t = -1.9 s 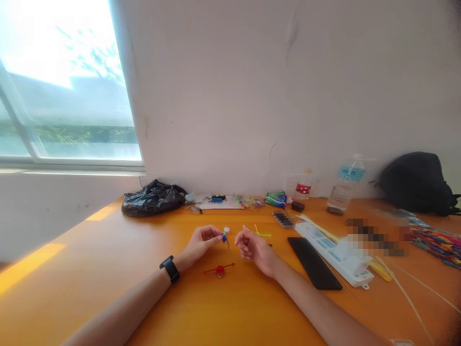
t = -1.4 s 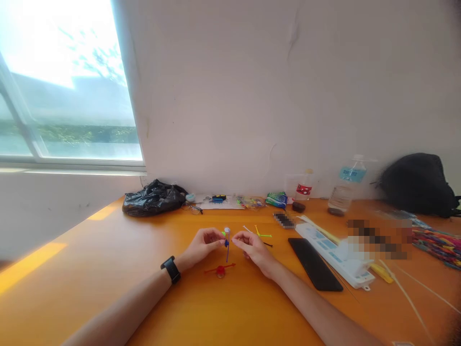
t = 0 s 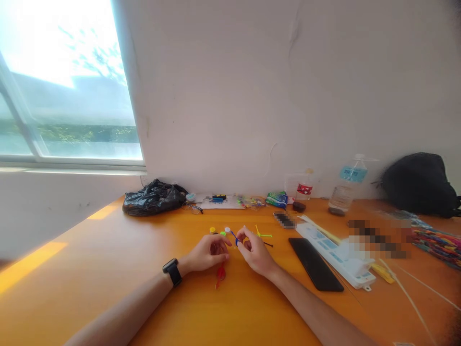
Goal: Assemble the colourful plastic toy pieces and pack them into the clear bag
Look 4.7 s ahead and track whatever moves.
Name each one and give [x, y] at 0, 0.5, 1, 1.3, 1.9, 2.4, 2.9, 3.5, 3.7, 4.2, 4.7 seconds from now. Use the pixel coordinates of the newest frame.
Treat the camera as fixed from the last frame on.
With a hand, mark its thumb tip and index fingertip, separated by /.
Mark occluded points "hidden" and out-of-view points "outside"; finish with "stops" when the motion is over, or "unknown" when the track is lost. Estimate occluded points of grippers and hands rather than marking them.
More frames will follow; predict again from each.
blue arrow spinner: [237, 241] [235, 269] [235, 274] [230, 274] stops
green round spinner base: [223, 234] [223, 234] [223, 234] [223, 234] [223, 234] [222, 240] [222, 242] stops
left hand: [232, 255]/[233, 247] [233, 260]/[233, 256] [230, 257]/[231, 254] [221, 258]/[229, 255] [216, 241]/[225, 234] [220, 245]/[227, 242] [221, 244]/[224, 243] [221, 245]/[227, 241] [223, 245]/[227, 241] [224, 246]/[223, 244] [222, 246]/[221, 244]
right hand: [237, 242]/[237, 242] [240, 267]/[238, 266] [236, 264]/[231, 260] [232, 267]/[227, 263] [262, 236]/[255, 232] [261, 235]/[258, 238] [261, 236]/[256, 237] [263, 240]/[258, 239] [266, 243]/[258, 238] stops

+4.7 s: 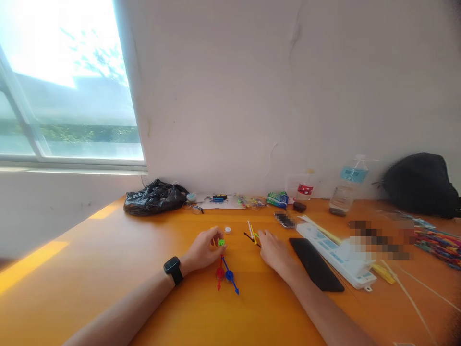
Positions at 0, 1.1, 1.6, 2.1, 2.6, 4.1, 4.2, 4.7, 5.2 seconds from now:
green plastic arrow: hidden [259, 236] [260, 236] [242, 231] [227, 244] stops
left hand: [223, 245]/[221, 244] [222, 246]/[219, 247] [225, 246]/[220, 248] [222, 234]/[219, 244] [232, 247]/[231, 243] stops
right hand: [266, 245]/[260, 240] [265, 240]/[264, 241] [270, 239]/[265, 239] [249, 232]/[248, 235] [236, 241]/[233, 244] [234, 248]/[232, 249] stops

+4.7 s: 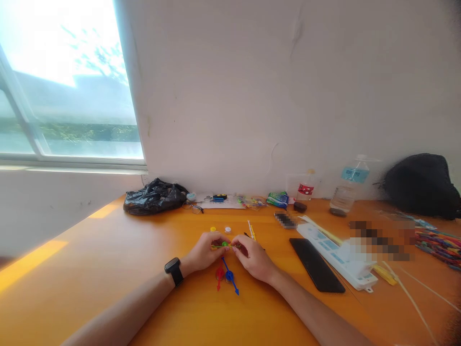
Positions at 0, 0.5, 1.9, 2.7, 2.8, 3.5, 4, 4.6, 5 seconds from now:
green round spinner base: [225, 245] [224, 244] [227, 241] [226, 235] [226, 234] [226, 234] [224, 229] [215, 227] [216, 227]
green plastic arrow: [223, 245] [224, 244] [227, 243] [226, 235] [226, 235] [226, 233] [224, 230] [215, 227] [216, 228]
left hand: [229, 248]/[231, 245] [230, 246]/[231, 244] [228, 241]/[228, 239] [226, 233]/[222, 238] [225, 232]/[222, 237] [225, 234]/[227, 233] [224, 231]/[224, 231] [216, 226]/[215, 232] [217, 226]/[215, 234]
right hand: [235, 248]/[232, 249] [234, 249]/[231, 247] [235, 244]/[229, 229] [241, 237]/[237, 238] [244, 233]/[246, 248] [242, 243]/[241, 249] [229, 224]/[220, 221] [223, 233]/[219, 226] [224, 229]/[220, 215]

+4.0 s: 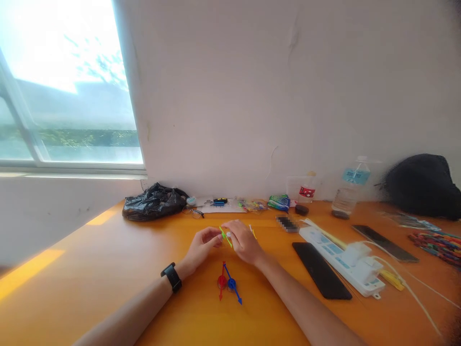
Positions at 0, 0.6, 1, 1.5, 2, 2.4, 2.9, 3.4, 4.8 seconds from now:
green round spinner base: [225, 235] [216, 234] [217, 234] [221, 234] [229, 253] stops
green plastic arrow: [225, 236] [216, 234] [216, 235] [221, 232] [229, 253] stops
black plastic arrow: [258, 249] [258, 249] [258, 249] [258, 249] [258, 249] [258, 249] [258, 248] [259, 249] [224, 239]
left hand: [225, 238]/[225, 237] [216, 233]/[216, 239] [218, 233]/[216, 241] [219, 231]/[221, 239] [218, 245]/[221, 243] [220, 245]/[220, 243] [222, 245]/[224, 240] [222, 248]/[224, 245] [226, 244]/[227, 239]
right hand: [230, 231]/[221, 227] [224, 240]/[220, 232] [225, 236]/[220, 221] [220, 236]/[217, 237] [227, 258]/[224, 258] [241, 234]/[240, 233] [258, 249]/[256, 245] [259, 252]/[256, 248] [223, 238]/[222, 237]

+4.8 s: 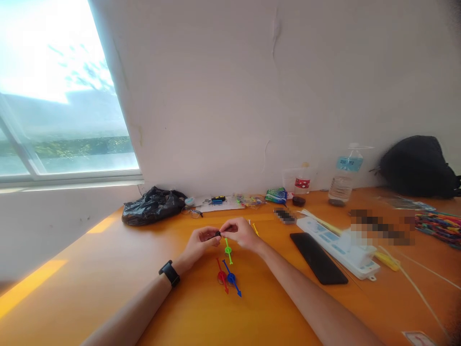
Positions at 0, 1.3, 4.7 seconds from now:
black round spinner base: [218, 234] [217, 232] [225, 222]
black plastic arrow: [220, 235] [218, 232] [224, 222]
left hand: [223, 238]/[224, 234] [221, 236]/[222, 234] [193, 241]/[199, 236]
right hand: [221, 234]/[220, 233] [220, 232]/[221, 235] [233, 219]/[231, 224]

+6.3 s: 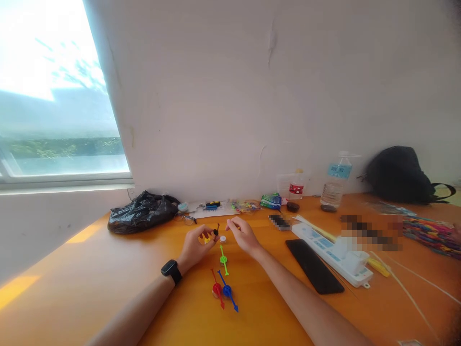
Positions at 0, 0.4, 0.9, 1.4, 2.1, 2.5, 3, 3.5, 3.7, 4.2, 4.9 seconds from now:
black round spinner base: [215, 233] [219, 233] [236, 258] stops
black plastic arrow: [216, 233] [220, 238] [237, 258] stops
yellow round spinner base: [207, 240] [207, 240] [207, 239] [211, 238] [212, 230] [216, 234] [217, 236] [216, 233] [216, 235] stops
yellow plastic arrow: hidden [251, 234] [253, 237] [254, 240] [236, 220] [215, 235] [215, 235] [214, 235] [215, 236] stops
left hand: [217, 236]/[214, 235] [219, 238]/[217, 236] [206, 243]/[212, 237] [213, 241]/[213, 239] [215, 232]/[213, 229] [219, 236]/[219, 233] stops
right hand: [228, 219]/[228, 231] [218, 235]/[216, 232] [232, 231]/[228, 230] [251, 242]/[255, 239] [236, 224]/[234, 220] [219, 238]/[217, 240] [222, 236]/[219, 237] [223, 235]/[220, 237] [223, 236]/[220, 238] [223, 238]/[220, 240] [224, 238]/[222, 241]

